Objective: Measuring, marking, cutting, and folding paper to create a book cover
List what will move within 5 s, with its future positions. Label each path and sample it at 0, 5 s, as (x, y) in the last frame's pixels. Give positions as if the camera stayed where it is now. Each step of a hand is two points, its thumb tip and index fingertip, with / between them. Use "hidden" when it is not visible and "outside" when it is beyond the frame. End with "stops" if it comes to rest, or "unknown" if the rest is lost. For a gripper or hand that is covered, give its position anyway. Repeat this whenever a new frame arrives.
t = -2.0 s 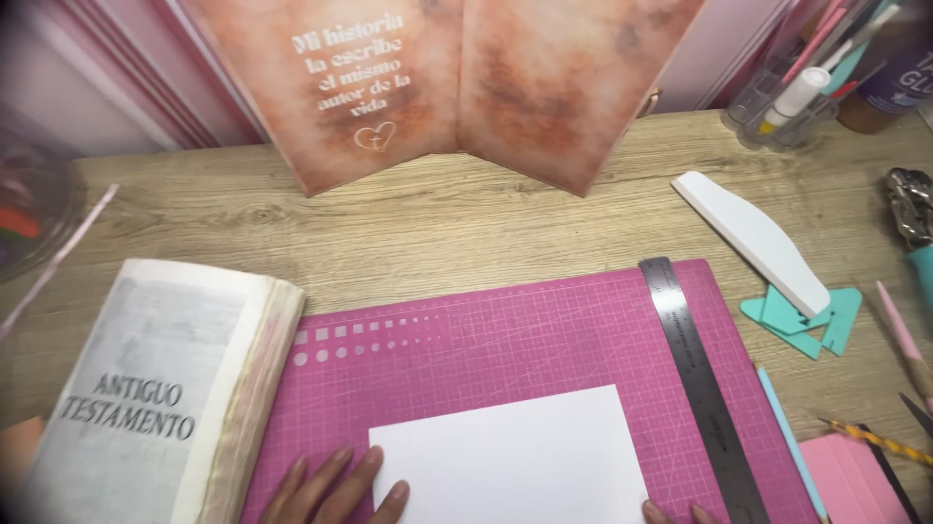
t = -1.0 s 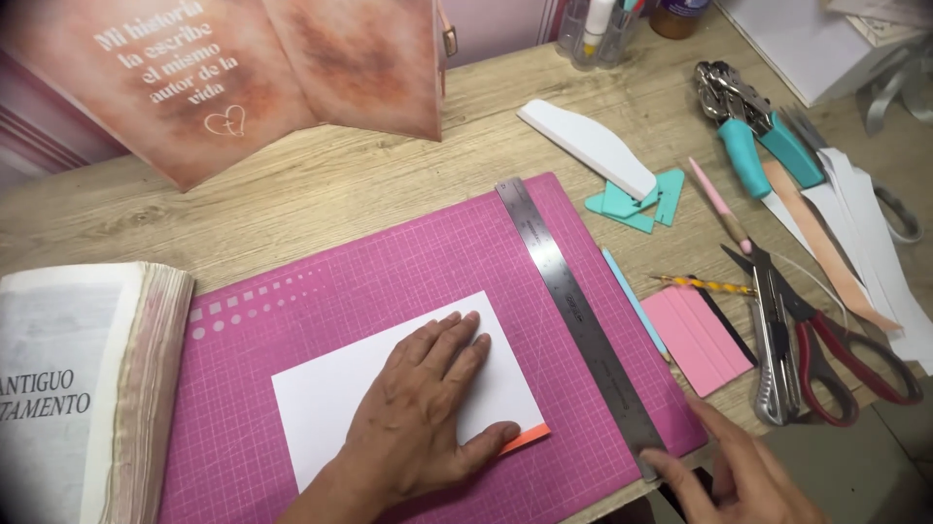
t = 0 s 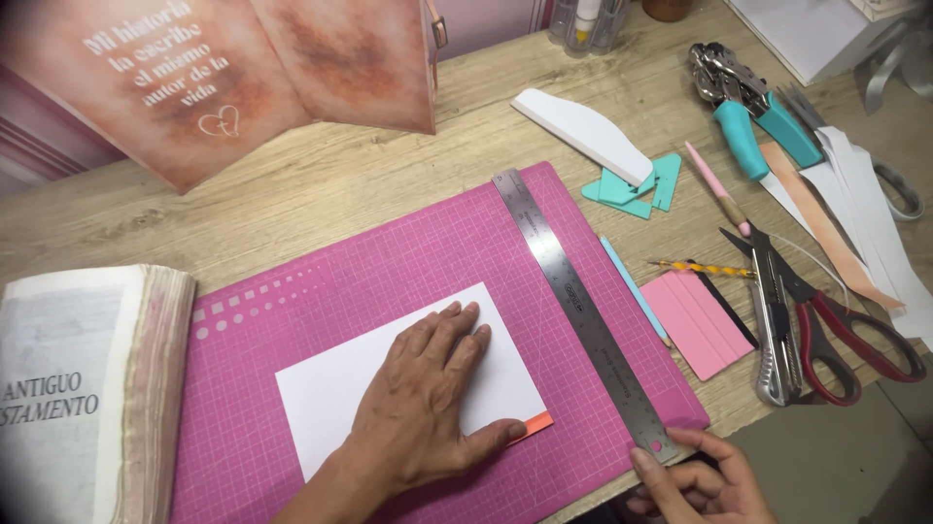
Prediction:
steel ruler: (579, 311) (503, 384)
left hand: (522, 428)/(487, 329) (489, 380)/(478, 315)

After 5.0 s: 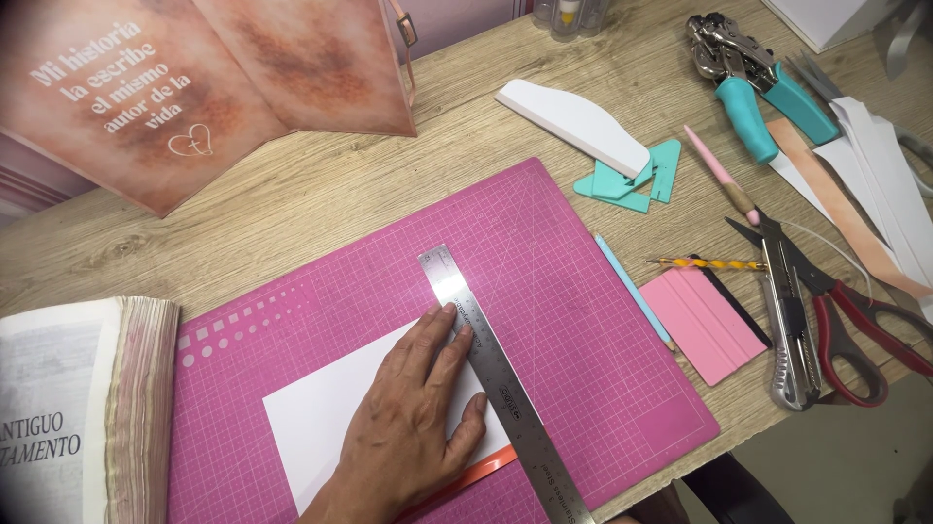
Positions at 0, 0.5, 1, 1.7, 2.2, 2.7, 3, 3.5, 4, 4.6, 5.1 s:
steel ruler: (506, 393) (506, 395) (511, 398) (512, 417) (514, 432) (514, 434) (512, 425) (526, 454) (504, 421) (504, 421) (616, 341)
silver and black utility knife: (787, 320) (787, 320) (787, 320) (806, 288) (504, 370) (500, 394) outside (684, 449) (742, 344) (719, 324) (742, 351)
peach Santa Biblia title page with white back: (394, 422) (394, 424) (399, 423) (388, 408) (389, 411) (387, 407) (386, 407) (386, 429) (393, 425) (397, 414) (413, 413)
left hand: (485, 397)/(471, 329) (494, 401)/(471, 329) (516, 414)/(475, 325) (533, 438)/(472, 312) (528, 440)/(469, 321) (527, 440)/(469, 346) (537, 449)/(462, 364) (533, 434)/(521, 356) (598, 382)/(614, 370) (418, 504)/(399, 478) outside/(409, 511)

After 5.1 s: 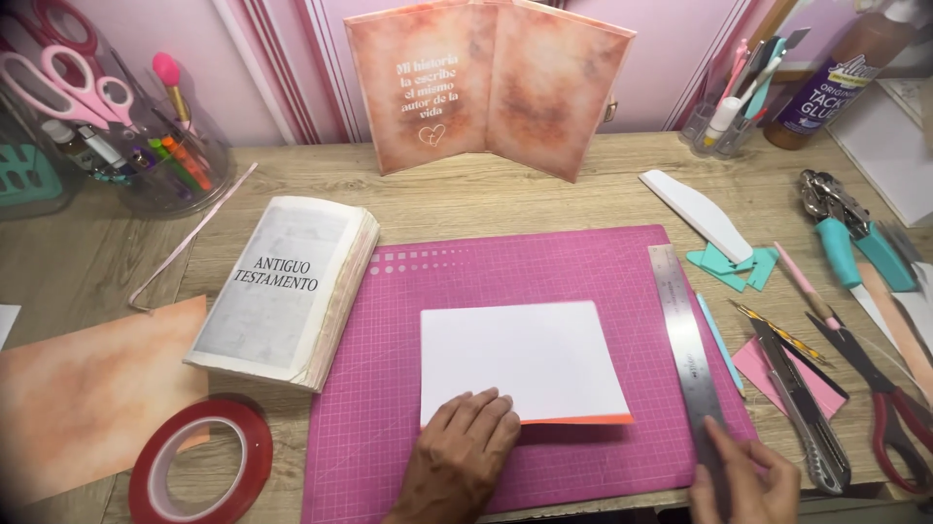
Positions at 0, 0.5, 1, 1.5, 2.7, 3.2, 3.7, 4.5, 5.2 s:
steel ruler: (694, 370) (698, 336) stops
peach Santa Biblia title page with white back: (522, 362) (336, 312) (287, 285) (296, 284) (292, 286) (295, 287) (300, 281) (743, 35) (534, 389)
blank peach watercolor sheet: (99, 400) (99, 400) (99, 400) (99, 400) (99, 400) (99, 400) (116, 388) (228, 285) (520, 314)
left hand: (505, 425)/(515, 416) (203, 308)/(214, 286) (254, 374)/(273, 344) (246, 377)/(277, 352) (246, 377)/(272, 358) (255, 375)/(275, 356) (87, 417)/outside (126, 369)/(164, 308) (416, 405)/(422, 348)
right hand: (703, 470)/(714, 427) (556, 352)/(536, 277) (320, 214)/(314, 208) (338, 211)/(336, 206) (336, 221)/(340, 219) (341, 223)/(344, 220) (333, 235)/(336, 204) (717, 141)/(741, 98) (614, 404)/(612, 394)

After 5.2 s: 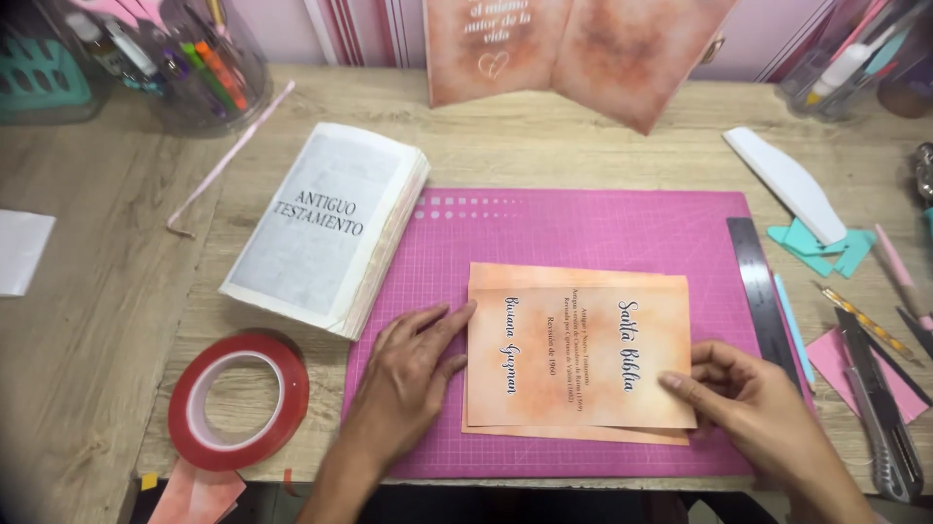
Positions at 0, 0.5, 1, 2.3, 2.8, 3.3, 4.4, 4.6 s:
left hand: (458, 360)/(470, 303) (474, 398)/(479, 325) (476, 408)/(484, 327) (474, 405)/(484, 326) (473, 405)/(489, 330) (470, 408)/(497, 354) (469, 412)/(519, 326) (462, 411)/(518, 323)
right hand: (667, 381)/(665, 370) (667, 397)/(672, 373) (666, 395)/(674, 365) (666, 396)/(672, 367) (657, 397)/(672, 374) (655, 393)/(673, 369) (650, 411)/(596, 319) (650, 413)/(593, 318)

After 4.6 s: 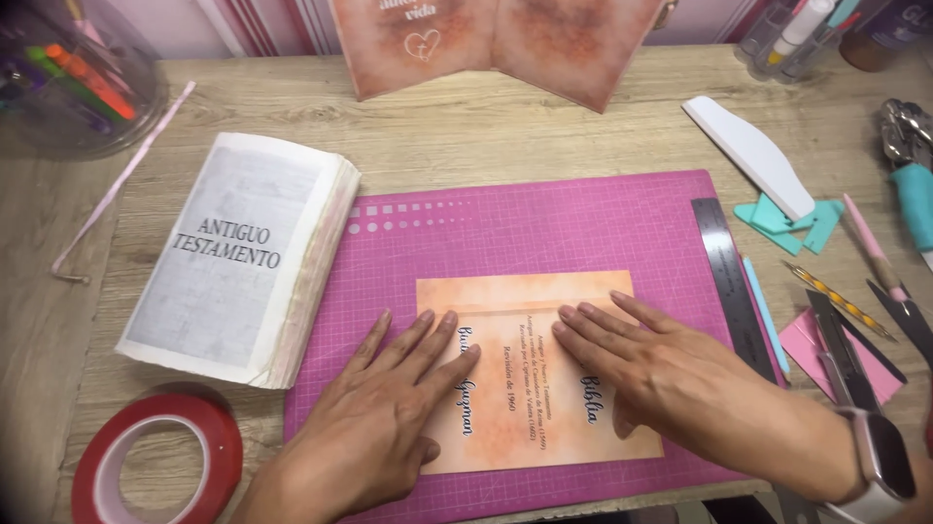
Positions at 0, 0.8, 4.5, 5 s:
steel ruler: (733, 295) (733, 295) (636, 383) (635, 382)
peach Santa Biblia title page with white back: (535, 383) (533, 389) (568, 373) (567, 371)
left hand: (423, 450)/(474, 351) (587, 378)/(585, 309) (631, 377)/(632, 297) (633, 384)/(632, 299)
right hand: (624, 427)/(555, 336) (664, 452)/(651, 374) unknown

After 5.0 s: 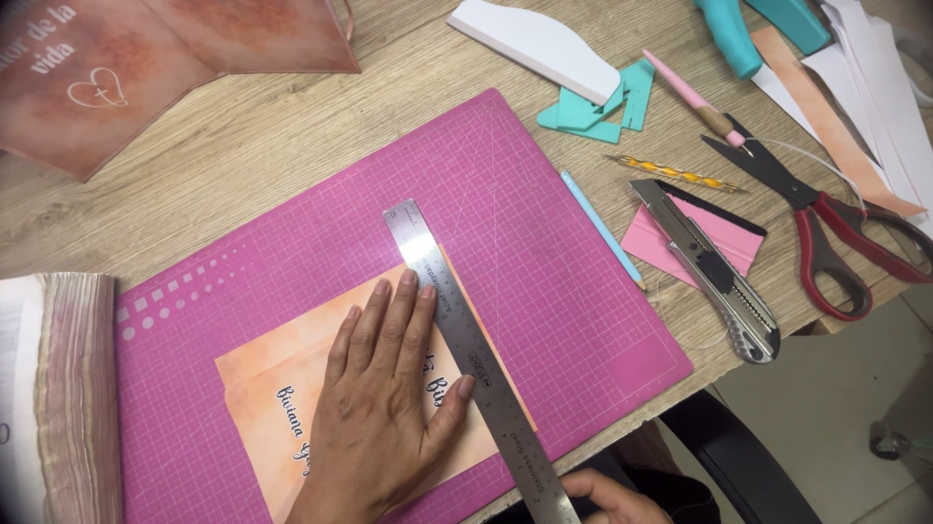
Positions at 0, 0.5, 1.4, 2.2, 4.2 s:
steel ruler: (478, 371) (479, 371) (491, 376) (488, 362) (530, 302)
silver and black utility knife: (709, 271) (709, 271) (475, 323) (517, 470) (586, 339)
peach Santa Biblia title page with white back: (379, 408) (380, 406) (356, 415) (367, 402) (377, 415)
left hand: (468, 381)/(430, 289) (481, 393)/(429, 287) (502, 429)/(433, 277) (514, 427)/(441, 270) (264, 392)/(251, 381)

